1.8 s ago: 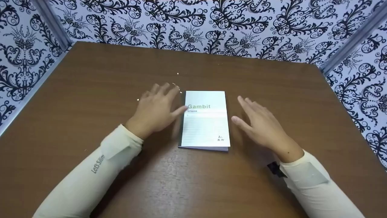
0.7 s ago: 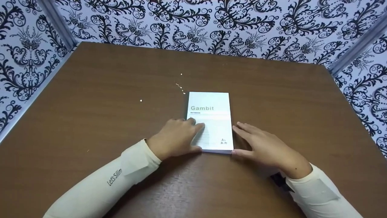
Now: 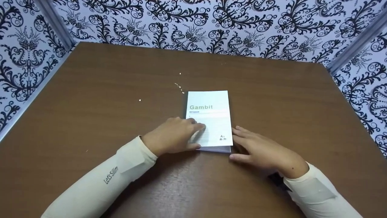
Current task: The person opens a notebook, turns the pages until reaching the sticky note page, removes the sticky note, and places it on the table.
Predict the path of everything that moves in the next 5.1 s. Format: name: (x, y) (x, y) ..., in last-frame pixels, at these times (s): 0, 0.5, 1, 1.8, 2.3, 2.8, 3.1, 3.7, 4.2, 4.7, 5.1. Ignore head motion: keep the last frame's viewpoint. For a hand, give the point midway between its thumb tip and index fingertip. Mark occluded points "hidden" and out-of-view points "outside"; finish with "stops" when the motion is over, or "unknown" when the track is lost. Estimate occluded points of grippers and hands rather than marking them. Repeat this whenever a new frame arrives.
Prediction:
white Gambit notebook: (209, 121) (208, 119) (206, 117) (205, 121) (199, 119) (191, 117) (188, 117) (185, 116) stops
left hand: (200, 141) (207, 136) (215, 128) (198, 127) (183, 121) (173, 118) (173, 123) (193, 134) (195, 138) stops

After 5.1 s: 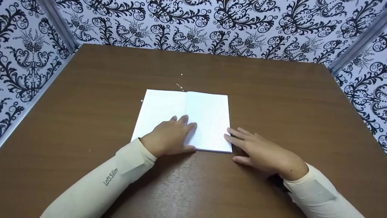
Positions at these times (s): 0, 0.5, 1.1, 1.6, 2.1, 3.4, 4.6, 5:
left hand: (196, 138) (196, 137) (195, 137) (194, 137) (197, 125) (158, 111) (135, 129) (133, 131)

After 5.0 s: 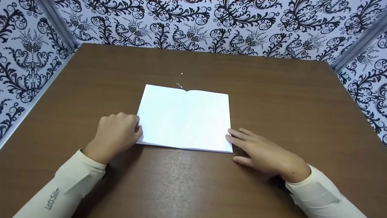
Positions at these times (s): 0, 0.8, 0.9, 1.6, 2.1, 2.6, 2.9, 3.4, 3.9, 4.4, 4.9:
left hand: (133, 132) (134, 136) (134, 136) (150, 128) (174, 127) (193, 133) (195, 138) (196, 140) (196, 137) stops

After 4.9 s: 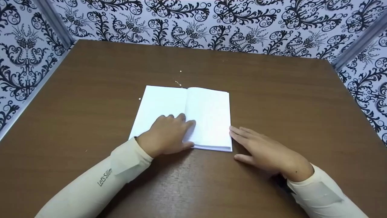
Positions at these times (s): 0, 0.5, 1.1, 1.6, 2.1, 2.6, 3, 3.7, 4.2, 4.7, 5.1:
left hand: (195, 135) (194, 135) (191, 136) (197, 133) (202, 117) (192, 103) (182, 106) (161, 111) (153, 114) (147, 119) (146, 121)

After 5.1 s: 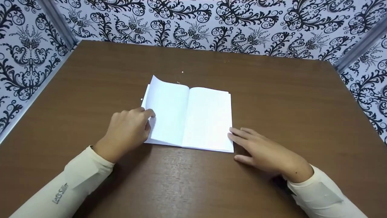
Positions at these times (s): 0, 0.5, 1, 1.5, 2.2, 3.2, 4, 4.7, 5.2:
left hand: (147, 122) (147, 124) (148, 126) (145, 129) (163, 118) (197, 138) stops

